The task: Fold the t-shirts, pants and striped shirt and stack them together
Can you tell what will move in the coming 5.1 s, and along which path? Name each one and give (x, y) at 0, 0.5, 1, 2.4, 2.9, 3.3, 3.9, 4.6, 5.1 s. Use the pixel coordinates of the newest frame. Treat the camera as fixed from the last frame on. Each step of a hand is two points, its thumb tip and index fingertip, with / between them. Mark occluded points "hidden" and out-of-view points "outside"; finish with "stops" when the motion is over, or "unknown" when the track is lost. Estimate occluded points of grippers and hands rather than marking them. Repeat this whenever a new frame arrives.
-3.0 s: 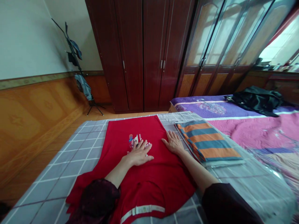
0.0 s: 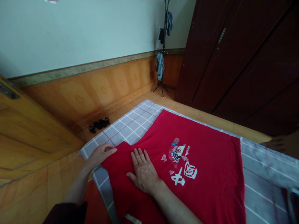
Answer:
left hand: (117, 150)/(115, 152) (123, 147)/(121, 150) (134, 156)/(137, 153) (130, 171)/(125, 175) (132, 169)/(132, 166) (138, 163)/(143, 151) (139, 161)/(141, 146) (147, 131)/(148, 126) (158, 127)/(159, 121)

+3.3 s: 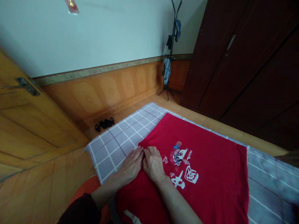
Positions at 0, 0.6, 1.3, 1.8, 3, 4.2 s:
red printed t-shirt: (181, 172) (180, 171) (180, 168) (180, 168) (180, 168) (173, 178)
left hand: (140, 163)/(145, 152) (141, 160)/(144, 146) (150, 133)/(151, 127) (161, 129)/(163, 123) (149, 159)/(153, 146) outside
right hand: (146, 158)/(143, 153) (146, 157)/(146, 147) (146, 158)/(147, 147) (146, 159)/(147, 147) (144, 158)/(145, 144) outside

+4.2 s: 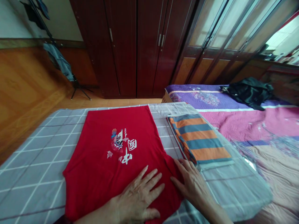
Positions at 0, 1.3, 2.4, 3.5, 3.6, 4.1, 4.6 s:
left hand: (157, 216)/(166, 186) (146, 175)/(144, 161) (134, 171)/(142, 154) (154, 204)/(161, 180) (154, 205)/(160, 179) (152, 203)/(159, 179) (153, 188)/(159, 178)
right hand: (175, 175)/(173, 161) (157, 150)/(155, 149) (157, 150)/(158, 153) (156, 143)/(153, 138) (153, 144)/(151, 137) (140, 129)/(146, 120) (133, 121)/(138, 113)

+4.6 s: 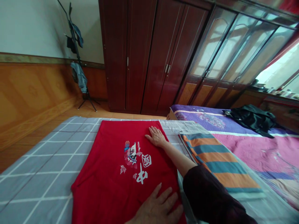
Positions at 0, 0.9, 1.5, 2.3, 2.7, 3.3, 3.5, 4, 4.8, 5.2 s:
red printed t-shirt: (130, 173) (130, 173) (130, 173) (130, 173) (130, 173) (130, 173) (130, 173) (130, 173) (136, 181) (136, 179)
left hand: (176, 222)/(182, 208) outside/(182, 204) outside/(184, 210) unknown
right hand: (146, 135)/(150, 128) (161, 163)/(163, 149) (156, 177)/(154, 158) (79, 157)/(88, 141) (82, 138)/(93, 128) (106, 168)/(108, 148) (140, 179)/(137, 159) (153, 196)/(145, 176) outside outside

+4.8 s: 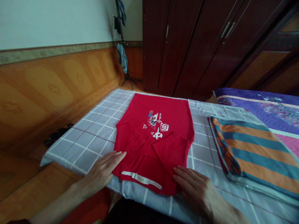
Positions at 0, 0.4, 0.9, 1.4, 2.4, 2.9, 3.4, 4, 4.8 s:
red printed t-shirt: (153, 137) (154, 136) (158, 149) (158, 142) (158, 134) stops
left hand: (111, 165)/(126, 153) (118, 158)/(127, 153) (110, 177)/(124, 170) unknown
right hand: (185, 186)/(173, 178) (184, 183)/(172, 177) (222, 210)/(206, 195) unknown

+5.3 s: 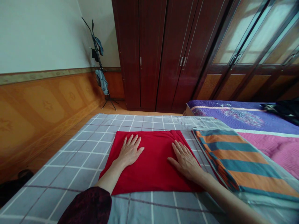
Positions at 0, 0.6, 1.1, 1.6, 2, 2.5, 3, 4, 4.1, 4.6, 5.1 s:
red printed t-shirt: (150, 159) (150, 159) (150, 159) (150, 159) (150, 159) (150, 159) (152, 160) (134, 161) (132, 161) (131, 155) (131, 157)
left hand: (143, 148)/(141, 138) (167, 177)/(163, 153) (166, 197)/(162, 155) (151, 198)/(149, 157) (122, 187)/(121, 161) (134, 174)/(134, 153) (124, 154)/(124, 144) (108, 142)/(115, 142) (108, 141)/(115, 143) (116, 149)/(117, 143) (124, 150)/(125, 138)
right hand: (168, 159)/(171, 144) (164, 176)/(161, 156) (166, 187)/(163, 157) (167, 195)/(163, 158) (179, 189)/(177, 161) (188, 177)/(190, 158) (191, 165)/(196, 165) unknown

